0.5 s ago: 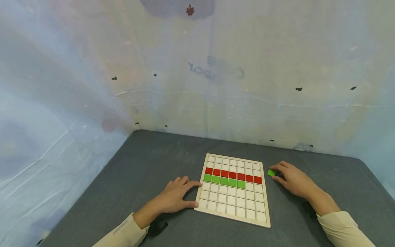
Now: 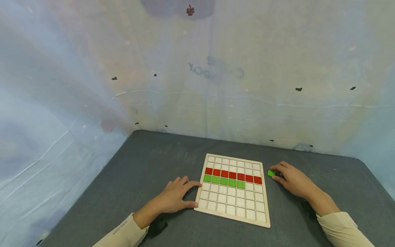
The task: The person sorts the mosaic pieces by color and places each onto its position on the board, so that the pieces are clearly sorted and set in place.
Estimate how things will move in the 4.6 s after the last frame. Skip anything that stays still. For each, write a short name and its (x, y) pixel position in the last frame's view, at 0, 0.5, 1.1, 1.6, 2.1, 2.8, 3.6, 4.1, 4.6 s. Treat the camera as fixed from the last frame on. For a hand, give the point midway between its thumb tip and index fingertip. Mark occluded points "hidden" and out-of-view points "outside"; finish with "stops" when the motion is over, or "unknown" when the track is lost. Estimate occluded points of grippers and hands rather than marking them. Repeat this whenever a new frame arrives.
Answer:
green square mosaic tile: (272, 173) (273, 172) (273, 174) (272, 177) (270, 182) (267, 183) (267, 182) (259, 182) (253, 183)
right hand: (269, 175) (270, 173) (270, 175) (268, 178) (266, 183) (264, 184) (264, 184) (256, 185) (249, 185)

